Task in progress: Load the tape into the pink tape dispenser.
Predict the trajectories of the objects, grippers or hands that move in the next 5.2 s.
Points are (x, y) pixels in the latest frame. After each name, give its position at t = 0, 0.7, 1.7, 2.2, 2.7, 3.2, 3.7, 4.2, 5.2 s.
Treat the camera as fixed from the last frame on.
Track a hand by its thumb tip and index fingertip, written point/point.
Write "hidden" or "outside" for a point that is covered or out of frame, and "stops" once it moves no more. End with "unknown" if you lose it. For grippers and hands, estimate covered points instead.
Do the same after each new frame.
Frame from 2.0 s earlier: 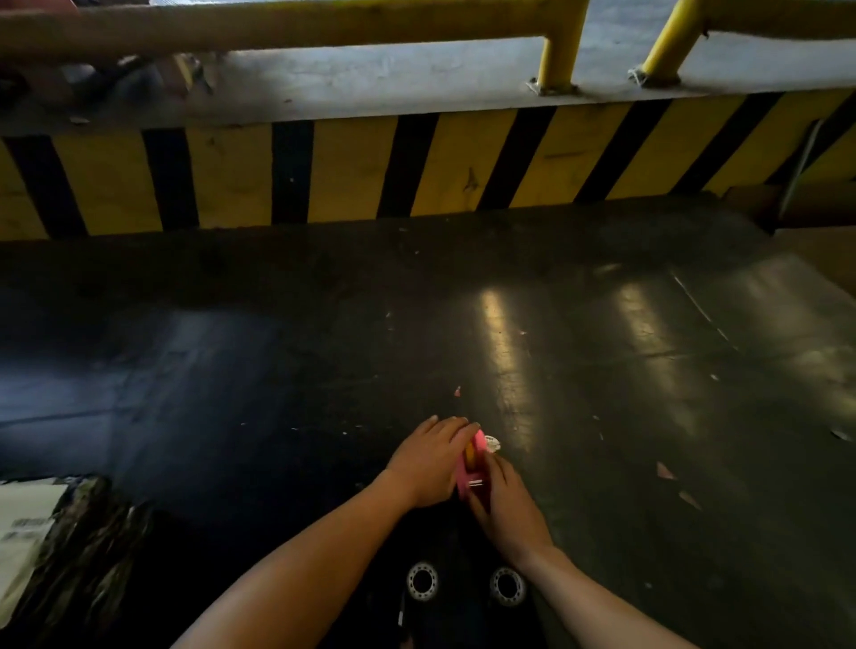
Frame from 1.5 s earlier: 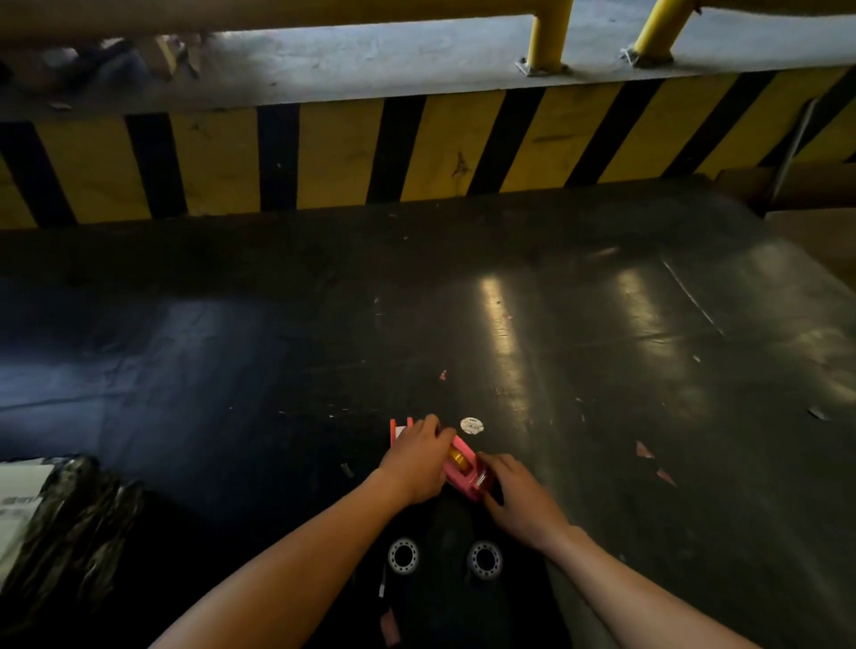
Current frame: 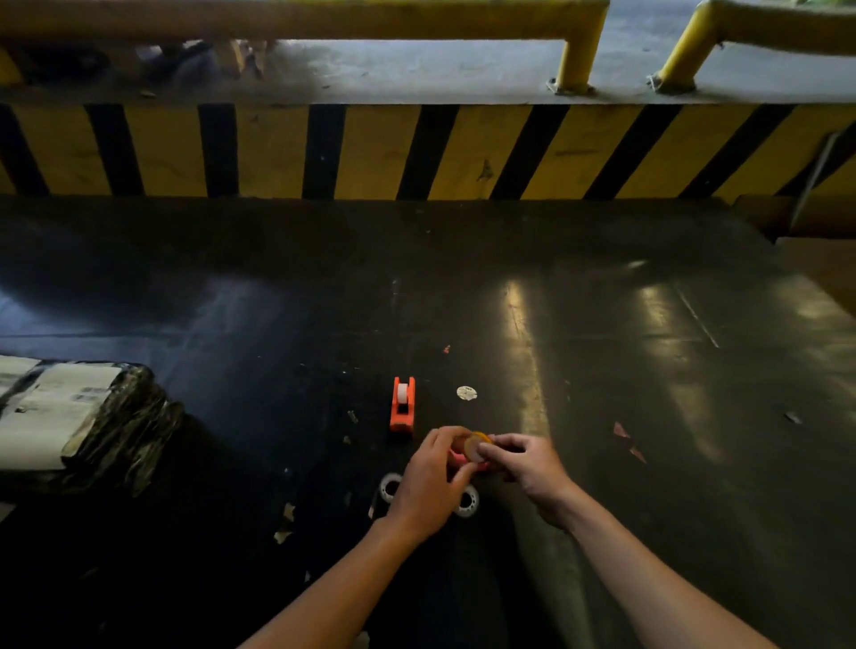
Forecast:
yellow tape roll: (477, 447) (528, 530) (527, 544) stops
clear tape roll: (465, 502) (465, 502) (454, 492) (438, 472) (433, 472) (432, 472) (469, 435) (465, 436) (460, 441)
small clear plastic spindle: (475, 450) (407, 535) (405, 482) (427, 474) (431, 473) (432, 474) (469, 436) hidden hidden
left hand: (471, 466)/(473, 434) (412, 539)/(410, 524) (408, 486)/(404, 468) (428, 480)/(428, 459) (424, 473)/(425, 463) (429, 471)/(421, 457) (441, 455)/(439, 415) (450, 451)/(454, 419) (455, 444)/(462, 429)
right hand: (479, 448)/(479, 447) (521, 551)/(531, 545) (440, 495)/(445, 478) (434, 477)/(429, 449) (443, 471)/(428, 459) (441, 462)/(435, 451) (468, 435)/(467, 425) (471, 441)/(463, 429) (466, 437)/(462, 432)

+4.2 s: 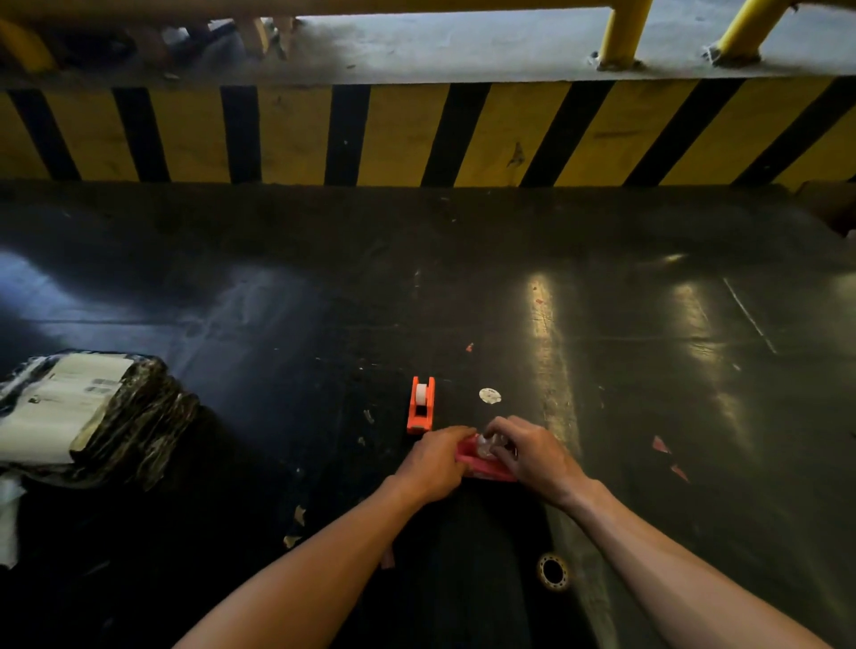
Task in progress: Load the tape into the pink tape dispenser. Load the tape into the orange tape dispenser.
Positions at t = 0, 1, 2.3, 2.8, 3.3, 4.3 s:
pink tape dispenser: (481, 458) (484, 460) (490, 459) (485, 459) (476, 421) (496, 398)
clear tape roll: (487, 446) (482, 450) (485, 452) (481, 451) (487, 430) (497, 392)
left hand: (470, 461)/(475, 425) (475, 453)/(484, 437) (476, 455)/(479, 440) (415, 447)/(425, 414) (381, 451)/(366, 417) (411, 406)/(422, 401)
right hand: (493, 450)/(485, 437) (488, 446)/(483, 440) (528, 483)/(520, 468) (495, 458)/(511, 419) (469, 433)/(481, 397) (428, 395)/(423, 395)

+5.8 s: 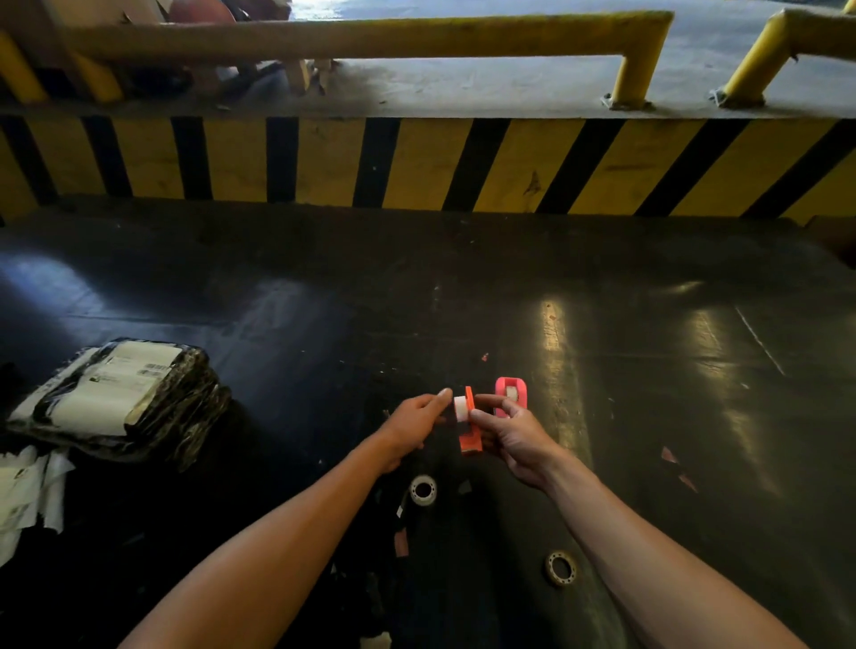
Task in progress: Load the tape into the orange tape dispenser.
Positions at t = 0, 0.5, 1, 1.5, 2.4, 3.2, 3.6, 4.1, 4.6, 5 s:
orange tape dispenser body: (469, 422) (483, 431) (486, 447) (482, 458) (467, 444) (466, 447) (468, 449) (482, 462) (477, 458) (470, 454)
orange dispenser side panel: hidden hidden (378, 449) (378, 449) (378, 449) (378, 449) (378, 449) (394, 440) (410, 430) (456, 452)
clear tape roll: (423, 490) (423, 490) (423, 490) (425, 484) (450, 430) (455, 428) (460, 433) (478, 443) (472, 440) (467, 433)
white tape roll: (461, 408) (389, 450) hidden hidden hidden (372, 493) stops
left hand: (447, 393)/(454, 404) (398, 455)/(399, 434) (395, 485)/(401, 457) (423, 473)/(415, 473) (451, 422)/(449, 407) (458, 427)/(456, 424) (462, 424)/(455, 427) (391, 455)/(392, 430) (415, 434)/(400, 407) (452, 438)/(450, 414)
right hand: (470, 414)/(471, 401) (481, 424)/(484, 412) (485, 438)/(489, 426) (481, 448)/(484, 435) (467, 434)/(476, 419) (466, 435)/(467, 421) (469, 437)/(464, 427) (489, 449)/(486, 438) (482, 447)/(480, 434) (477, 441)/(475, 423)

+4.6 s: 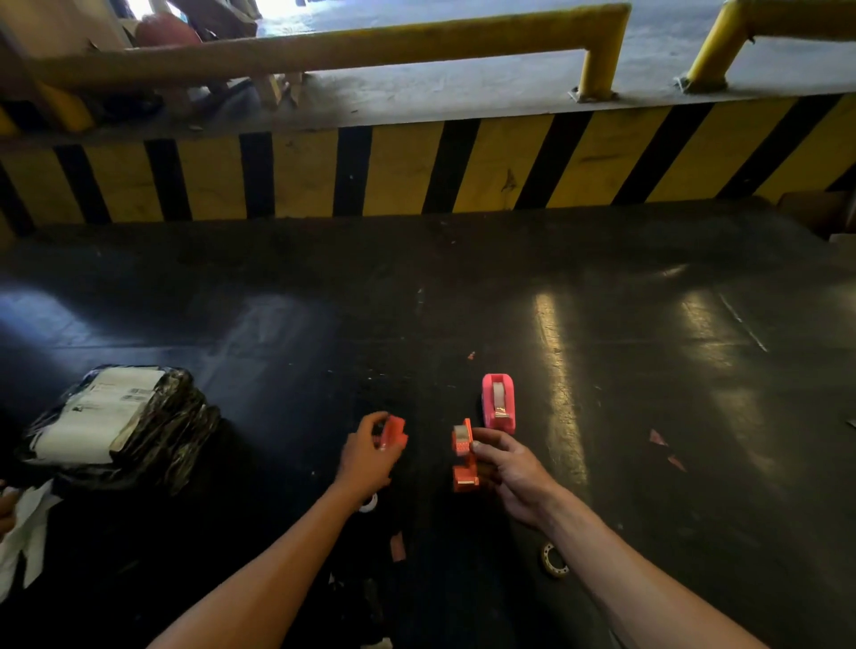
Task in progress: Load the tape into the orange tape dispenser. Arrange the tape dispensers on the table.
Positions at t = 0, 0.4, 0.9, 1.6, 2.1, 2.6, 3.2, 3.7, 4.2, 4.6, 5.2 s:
orange tape dispenser body: (465, 456) (457, 452) (446, 454) (439, 456) (453, 489) (447, 493) (458, 489) (459, 489) (448, 478) (443, 410) (445, 410)
orange dispenser side panel: (392, 434) (435, 451) (435, 455) (430, 464) (450, 498) (444, 500) (454, 498) (454, 498) (439, 483) (437, 410) (436, 409)
clear tape roll: (460, 439) (455, 432) (444, 434) (432, 446) (450, 481) (446, 482) (448, 484) (448, 483) (445, 469) (445, 400) (443, 399)
left hand: (404, 437)/(387, 412) (439, 438)/(436, 414) (435, 440)/(433, 414) (426, 468)/(433, 419) (448, 498)/(451, 470) (454, 496)/(451, 472) (446, 499)/(447, 465) (446, 499)/(446, 464) (398, 473)/(402, 424) (385, 473)/(360, 446) (388, 503)/(362, 448)
right hand: (470, 445)/(468, 432) (464, 440)/(462, 421) (454, 440)/(450, 421) (448, 479)/(446, 446) (459, 472)/(460, 447) (452, 467)/(447, 453) (506, 477)/(506, 465) (497, 481)/(501, 462) (456, 500)/(453, 447) (430, 430)/(456, 391) (436, 431)/(475, 400)

